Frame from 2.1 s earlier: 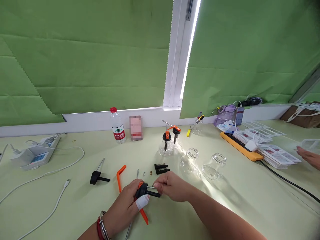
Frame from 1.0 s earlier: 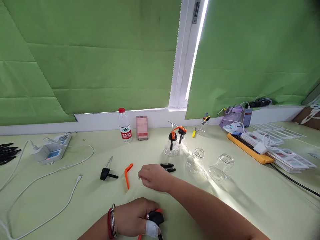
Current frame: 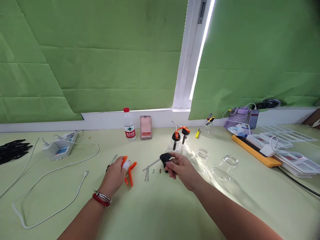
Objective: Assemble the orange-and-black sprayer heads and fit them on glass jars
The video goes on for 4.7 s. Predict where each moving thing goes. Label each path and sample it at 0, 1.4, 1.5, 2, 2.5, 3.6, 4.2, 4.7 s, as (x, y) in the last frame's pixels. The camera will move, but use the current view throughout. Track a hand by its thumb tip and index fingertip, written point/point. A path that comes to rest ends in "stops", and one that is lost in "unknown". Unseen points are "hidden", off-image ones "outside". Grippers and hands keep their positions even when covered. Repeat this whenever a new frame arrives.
black sprayer head with metal spout: (166, 159) (99, 166) stops
orange trigger lever: (124, 162) (129, 167) stops
black sprayer head with metal spout: (176, 137) (178, 135) (177, 135) (151, 181) (140, 193) (140, 187) (138, 184) (138, 184)
orange trigger lever: (177, 135) (178, 132) (178, 132) (152, 169) (147, 186) (148, 184) (147, 182) (145, 180)
clear glass jar: (174, 148) (172, 150) (172, 150) (149, 208) (137, 219) (138, 216) (136, 214) (136, 212)
small brass nozzle tip: hidden hidden hidden (145, 149) (167, 184) (163, 176) (165, 174) (164, 172)
black plastic pump tube: (174, 146) hidden hidden hidden (136, 220) (138, 220) (136, 218) (135, 217)
left hand: (129, 163)/(130, 162) (101, 166)/(103, 163) (101, 165)/(104, 164) (155, 196)/(147, 157) (139, 210)/(153, 190) (145, 183)/(149, 181) (143, 180)/(147, 179) (142, 179)/(147, 177)
right hand: (165, 162)/(164, 156) (176, 143)/(171, 137) (177, 143)/(171, 137) (153, 190)/(147, 172) (163, 171)/(170, 184) (162, 173)/(169, 181) (165, 168)/(165, 174) (163, 167)/(165, 174)

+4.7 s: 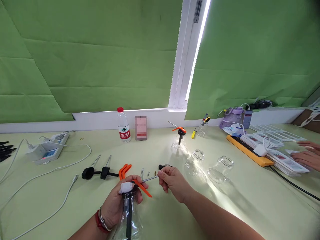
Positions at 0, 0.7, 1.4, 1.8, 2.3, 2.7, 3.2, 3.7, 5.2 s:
black sprayer head with metal spout: (130, 189) (130, 188) (124, 183) (124, 182) (121, 178) (126, 178) (148, 166) (131, 190) (130, 193)
orange trigger lever: (139, 185) (139, 184) (134, 179) (133, 178) (130, 169) (133, 167) (149, 157) (136, 170) (137, 174)
clear glass jar: (129, 219) (128, 217) (126, 214) (126, 214) (135, 201) (144, 194) (169, 166) (153, 186) (156, 200)
black plastic pump tube: (129, 224) (128, 221) (126, 218) (126, 216) (134, 200) (146, 193) (168, 166) (150, 187) (151, 196)
left hand: (135, 183)/(141, 181) (136, 182)/(141, 180) (128, 179)/(134, 175) (127, 178)/(134, 174) (123, 170)/(128, 166) (124, 169)/(128, 161) (130, 173)/(132, 159) (135, 178)/(137, 182) (135, 178)/(136, 185)
right hand: (158, 170)/(160, 176) (157, 174)/(158, 175) (159, 180)/(156, 185) (158, 177)/(157, 179) (165, 163)/(158, 168) (154, 203)/(151, 173) (177, 157)/(171, 155) (157, 190)/(156, 174) (164, 226)/(156, 188)

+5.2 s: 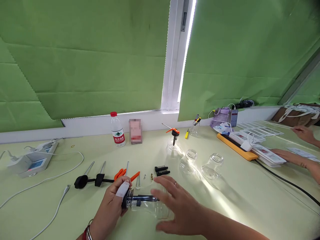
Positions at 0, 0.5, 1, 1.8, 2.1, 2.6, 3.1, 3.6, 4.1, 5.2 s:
black sprayer head with metal spout: (126, 198) (132, 202) (124, 188) (139, 204) (136, 193) (138, 190) (137, 191) (136, 190) (135, 189) (133, 188)
orange trigger lever: (133, 177) (137, 182) (125, 176) (140, 189) (137, 215) (142, 209) (143, 208) (142, 206) (142, 205) (140, 203)
clear glass jar: (153, 202) (156, 205) (197, 181) (197, 173) stops
black plastic pump tube: (147, 199) (152, 202) (145, 181) (158, 203) (156, 190) (148, 188) (146, 187) (146, 187) (145, 186) (144, 184)
thin metal pin: hidden hidden hidden (150, 210) (146, 187) hidden hidden hidden hidden hidden
left hand: (131, 182)/(133, 189) (137, 185)/(138, 191) (131, 180)/(127, 179) (146, 213)/(142, 197) (140, 205)/(138, 187) (143, 194)/(142, 199) (142, 192)/(140, 200) (142, 190)/(140, 200) (142, 189)/(137, 200) (139, 188)/(134, 198)
right hand: (161, 227)/(152, 190) (165, 217)/(157, 195) (195, 191)/(199, 173) (169, 202)/(157, 194) (162, 188)/(161, 198) (154, 190)/(151, 190) (152, 189)/(148, 185) (152, 188)/(148, 185) (151, 187)/(148, 185) (150, 184)/(145, 180)

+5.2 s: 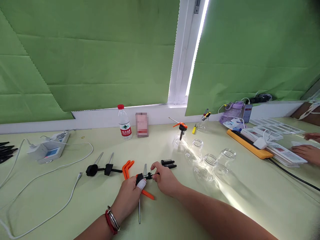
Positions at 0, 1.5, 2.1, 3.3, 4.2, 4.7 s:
black sprayer head with metal spout: (140, 179) (150, 195) (151, 196) (152, 191) stops
orange trigger lever: (146, 193) (148, 188) (150, 189) (149, 210) (149, 211) (151, 215)
black plastic pump tube: (150, 176) (168, 171) (169, 170) (172, 171) (173, 170) (173, 168)
left hand: (145, 179)/(141, 188) (151, 202)/(151, 192) (151, 205)/(152, 193) (154, 200)/(150, 199) stops
right hand: (156, 176)/(152, 172) (172, 171)/(171, 172) (173, 170)/(172, 171) (175, 167)/(175, 171) (176, 167)/(176, 170) (178, 169)/(175, 168)

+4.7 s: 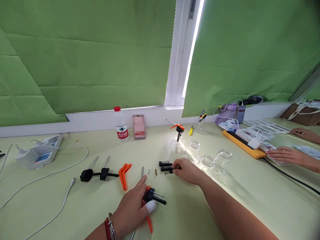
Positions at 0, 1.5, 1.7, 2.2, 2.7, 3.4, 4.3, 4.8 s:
black sprayer head with metal spout: (149, 195) (149, 195) (149, 195) (149, 195) (150, 194) (147, 185) stops
orange trigger lever: (149, 220) (149, 220) (148, 221) (149, 221) (149, 219) (144, 205) (141, 203) (139, 202)
black plastic pump tube: (171, 171) (171, 167) (166, 180) (166, 174) (167, 173) stops
thin metal pin: (159, 195) (159, 195) (159, 195) (159, 195) (160, 194) (155, 184) (139, 173) (137, 175)
left hand: (152, 203)/(146, 204) (152, 203)/(147, 203) (152, 203)/(147, 203) (151, 203)/(147, 203) (153, 201)/(148, 202) (151, 191)/(150, 188) unknown
right hand: (175, 171)/(173, 170) (176, 166)/(176, 172) (170, 177)/(170, 178) (167, 177)/(167, 172) (161, 172)/(160, 157) (157, 184)/(164, 196) (145, 181)/(138, 182) (146, 173)/(142, 177)

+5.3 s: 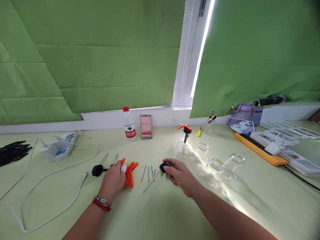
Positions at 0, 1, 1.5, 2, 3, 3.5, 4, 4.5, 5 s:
black sprayer head with metal spout: (166, 167) (94, 160) (91, 167) (89, 170) (88, 173) stops
orange trigger lever: (123, 163) (136, 173) stops
clear glass jar: (211, 173) (211, 173) (211, 173) (218, 169) stops
glass jar with orange-and-black sprayer head: (186, 137) (186, 137) (186, 137) (186, 137) (184, 137) (179, 141) (150, 206) (139, 209) (141, 207)
left hand: (124, 165)/(124, 161) (106, 159)/(95, 148) unknown
right hand: (165, 166)/(163, 163) (174, 187)/(166, 167) (234, 166)/(233, 159) (219, 164)/(216, 159) (184, 134)/(182, 129) (179, 140)/(179, 133) (171, 169)/(167, 179) (168, 169)/(174, 186) (164, 171)/(172, 183)

